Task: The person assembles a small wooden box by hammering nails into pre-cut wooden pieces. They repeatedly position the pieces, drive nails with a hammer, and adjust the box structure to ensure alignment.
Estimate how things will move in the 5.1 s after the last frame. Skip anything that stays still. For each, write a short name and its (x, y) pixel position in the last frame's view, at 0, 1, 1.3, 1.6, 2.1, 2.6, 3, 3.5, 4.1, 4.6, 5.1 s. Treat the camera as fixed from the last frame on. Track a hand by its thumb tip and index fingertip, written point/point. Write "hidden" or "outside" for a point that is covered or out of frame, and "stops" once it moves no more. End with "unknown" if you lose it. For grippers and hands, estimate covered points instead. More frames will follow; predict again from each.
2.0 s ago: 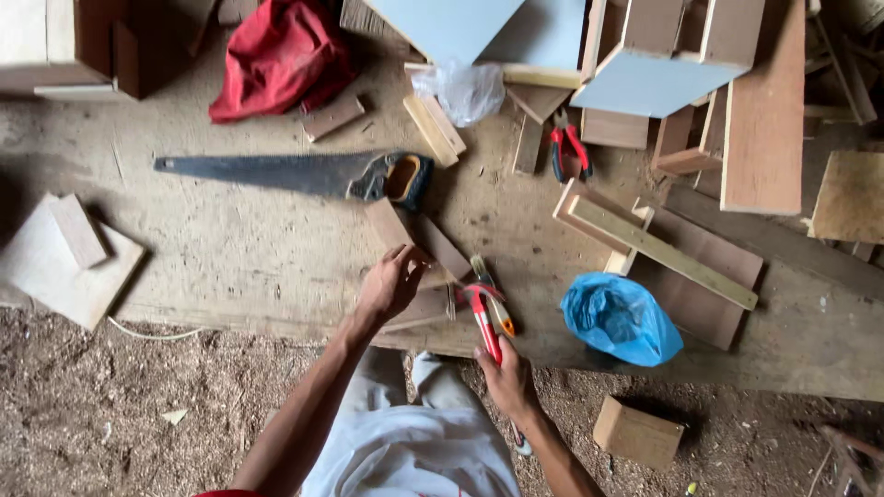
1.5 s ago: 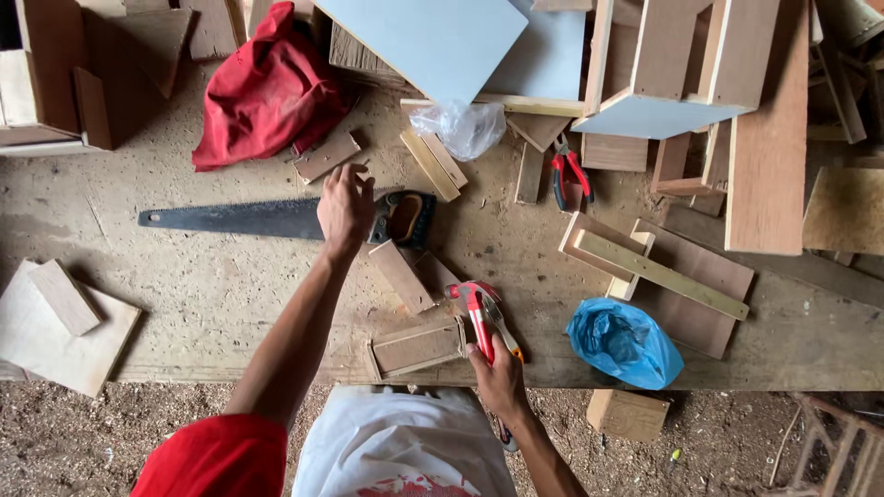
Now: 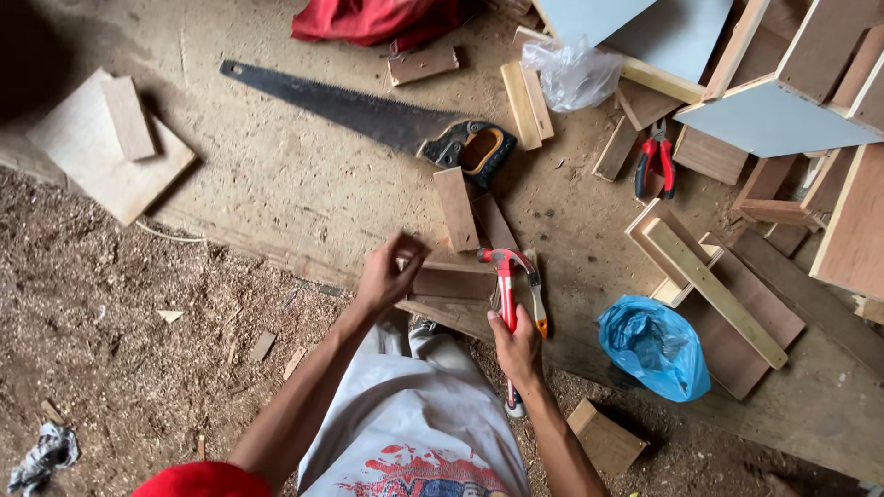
red claw hammer: (508, 306) (495, 319) (460, 274) (461, 273) (464, 269) (463, 273) (474, 326) (461, 342) stops
small wooden box: (452, 280) (452, 280) (433, 293) (430, 293) (426, 296) (425, 297) (423, 303) (433, 298) (433, 292) stops
flat plywood strip: (456, 208) (420, 261) (413, 254) (409, 261) (411, 255) (414, 250) (415, 251) (415, 248) stops
left hand: (424, 252)/(423, 245) (423, 262)/(419, 258) (416, 253)/(412, 248) (402, 266)/(401, 257) (407, 303)/(412, 297) (416, 301)/(417, 293) (421, 302)/(420, 295) (419, 300)/(418, 289) (419, 300)/(420, 291) stops
right hand: (491, 311)/(502, 318) (472, 331)/(487, 335) (430, 287)/(453, 289) (425, 281)/(454, 283) (428, 282)/(457, 283) (444, 279)/(457, 291) (463, 336)/(478, 346) (455, 351)/(467, 349) (459, 353)/(472, 362) (459, 352)/(473, 360) (460, 356)/(473, 351)

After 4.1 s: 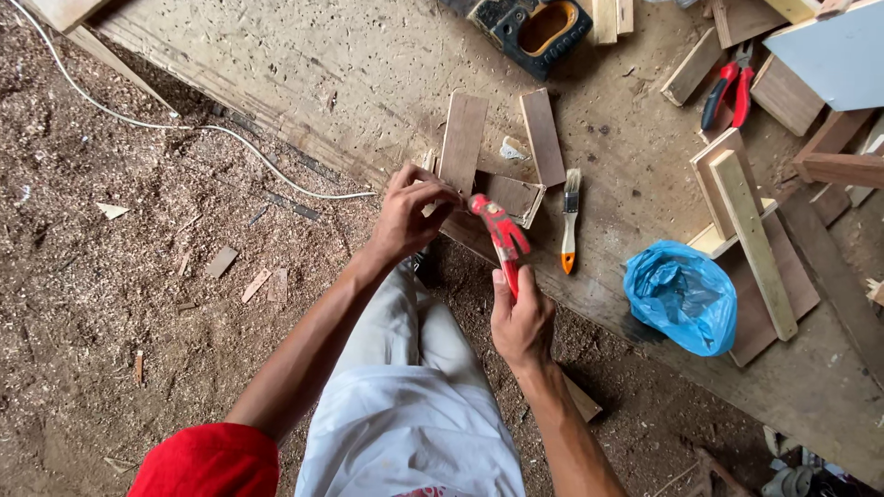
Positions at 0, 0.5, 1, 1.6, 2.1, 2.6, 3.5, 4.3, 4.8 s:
left hand: (451, 214)/(458, 203) (451, 212)/(453, 204) (457, 217)/(457, 210) (451, 225)/(464, 207) (455, 224)/(469, 206) (448, 225)/(466, 204) (444, 224)/(475, 201) (447, 218)/(480, 195) (457, 226)/(471, 180)
right hand: (499, 274)/(507, 288) (498, 273)/(509, 286) (503, 275)/(514, 273) (509, 273)/(522, 273) (502, 276)/(512, 279) stops

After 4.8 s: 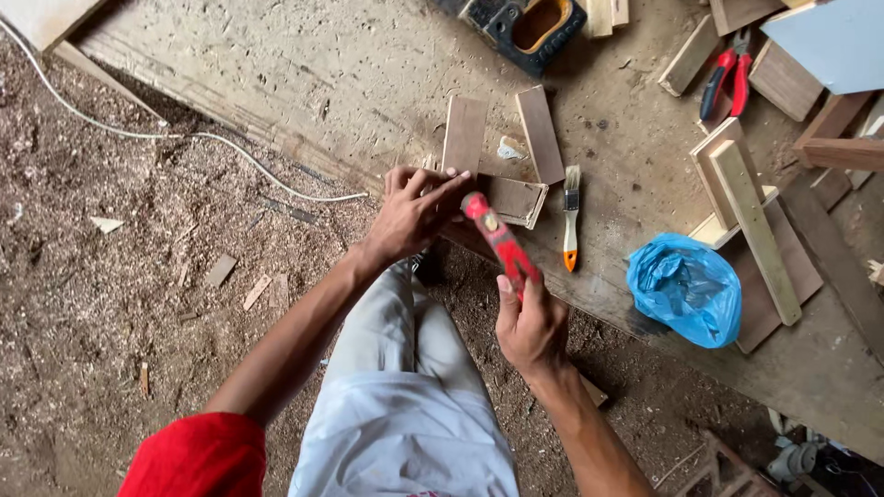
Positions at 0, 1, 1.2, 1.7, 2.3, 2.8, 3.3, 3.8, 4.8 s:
red claw hammer: (514, 262) (503, 275) (519, 257) (544, 257) (500, 265) (548, 285) (517, 274) (494, 270) (537, 287)
small wooden box: (495, 196) (498, 201) (505, 215) (489, 209) (495, 214) (503, 213) (501, 213) (504, 212) (492, 212)
flat plywood strip: (463, 145) (470, 150) (473, 165) (469, 160) (470, 160) (473, 165) (476, 163) (478, 160) (470, 172)
left hand: (452, 225)/(466, 179) (448, 228)/(461, 168) (450, 228)/(461, 163) (451, 233)/(461, 167) (449, 233)/(465, 165) (462, 239)/(463, 183) (458, 232)/(465, 188) (450, 243)/(467, 187) (466, 236)/(460, 154)
right hand: (504, 279)/(511, 272) (512, 274)/(517, 272) (520, 266)/(531, 260) (531, 282)/(540, 271) (518, 271)/(533, 273) (535, 294)/(543, 283) (513, 287)/(520, 271) (503, 289)/(506, 289) (527, 300)/(532, 312)

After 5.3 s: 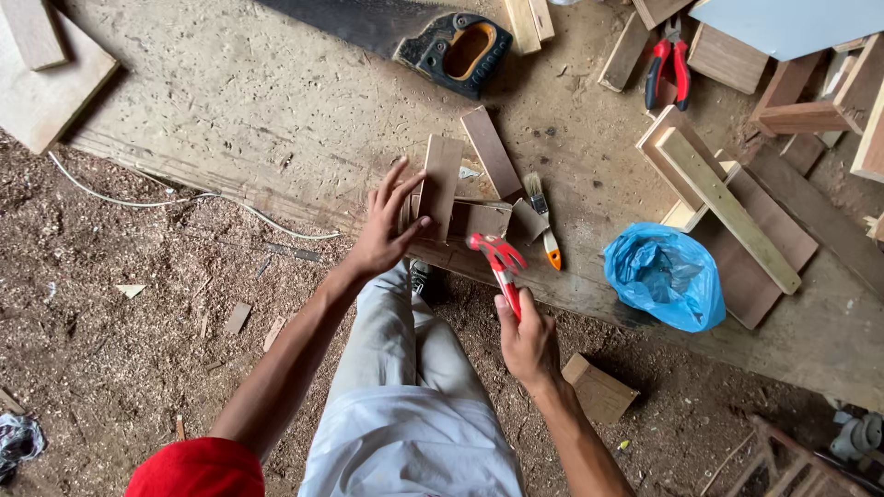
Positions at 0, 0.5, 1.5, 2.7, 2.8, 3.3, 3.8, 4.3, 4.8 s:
red claw hammer: (507, 286) (475, 275) (524, 251) (536, 237) (544, 231) (529, 243) (475, 280) (481, 290) (517, 284)
small wooden box: (464, 220) (470, 230) (468, 241) (458, 233) (463, 239) (475, 225) (478, 231) (474, 230) (464, 227)
flat plywood strip: (439, 188) (435, 182) (468, 211) (457, 219) (455, 200) (452, 182) (443, 182) (447, 193) (452, 201)
left hand: (430, 224)/(426, 174) (429, 222)/(437, 183) (431, 245)/(438, 210) (450, 248)/(430, 199) (449, 235)/(421, 186) (458, 184)/(429, 162) (455, 181)/(435, 157) (455, 178)/(431, 157) (447, 182)/(424, 153)
right hand: (501, 298)/(510, 307) (482, 289)/(488, 285) (502, 268)/(512, 285) (478, 260)/(509, 265) (487, 254)/(514, 257) (511, 262)/(515, 274) (471, 300)/(478, 290) (474, 297)/(482, 299) (494, 281)/(500, 292)

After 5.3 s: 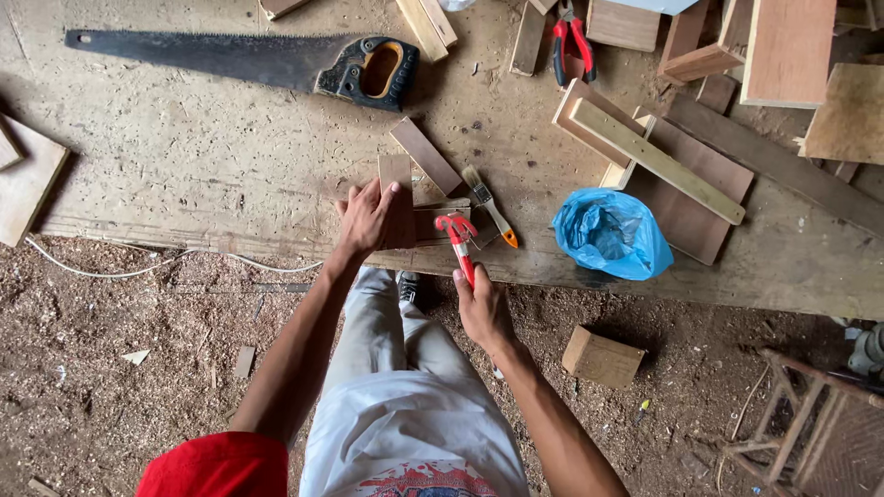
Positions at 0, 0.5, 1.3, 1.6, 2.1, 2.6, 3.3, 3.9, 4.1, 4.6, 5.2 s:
red claw hammer: (464, 258) (452, 261) (500, 228) (496, 206) (522, 180) (491, 179) stops
small wooden box: (428, 224) (429, 218) (429, 217) (432, 212) (414, 211) (379, 211) (432, 179) (441, 166) (455, 173) (464, 159) (416, 129)
flat plywood strip: (396, 199) (392, 191) (395, 171) (400, 136) (401, 86) (401, 86) (425, 80) (444, 76) (467, 28) outside outside
small square wooden block: (482, 228) (482, 228) (482, 228) (482, 228) (482, 228) (482, 228) (476, 205) hidden hidden hidden hidden
left hand: (395, 187)/(389, 189) (399, 183)/(394, 179) (396, 184)/(380, 164) (395, 186)/(389, 181) (375, 163)/(356, 144) (412, 248)/(429, 180) (439, 214)/(434, 153) (438, 180)/(422, 123) (442, 213)/(459, 127) (448, 193)/(469, 113) (394, 115)/(398, 101)
right hand: (458, 271)/(467, 281) (449, 280)/(454, 284) (494, 232)/(493, 250) (487, 221)/(483, 229) (512, 208)/(516, 195) (543, 217)/(548, 210) (461, 220)/(483, 162) (417, 206)/(449, 147) (432, 198)/(475, 137) (439, 177)/(484, 137) (412, 158)/(430, 87)

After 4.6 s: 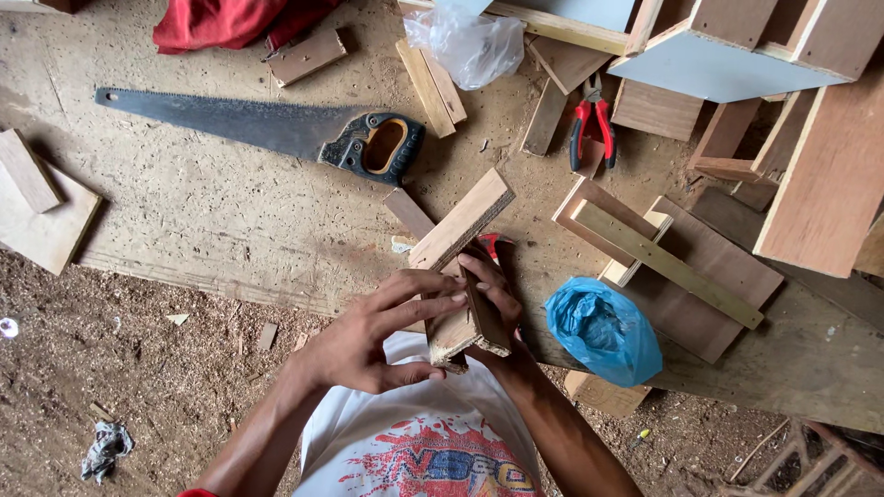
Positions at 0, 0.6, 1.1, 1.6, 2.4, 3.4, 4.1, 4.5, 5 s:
red claw hammer: (495, 254) (495, 254) (495, 254) (495, 254) (495, 289) (500, 298) (499, 289) (488, 327) (486, 302)
small wooden box: (461, 320) (418, 292) (428, 305) (424, 297) (396, 273) (402, 275) (396, 269) (395, 269) (387, 281)
flat plywood strip: (461, 221) (445, 236) (439, 256) (430, 247) (402, 244) (410, 247) (422, 289) (436, 281) (413, 303)
left hand: (435, 380)/(460, 307) (396, 286)/(406, 253) (409, 305)/(418, 270) (428, 315)/(409, 262) (390, 287)/(358, 249) (402, 248)/(375, 227) (399, 295)/(385, 239) (396, 296)/(385, 240) (389, 300)/(376, 247)
right hand: (443, 312)/(486, 289) (410, 325)/(431, 264) (432, 308)/(437, 281) (434, 300)/(433, 274) (494, 315)/(503, 301) (498, 321)/(505, 316) (492, 313)/(499, 308) (479, 346)/(483, 335) (492, 326)/(499, 312)

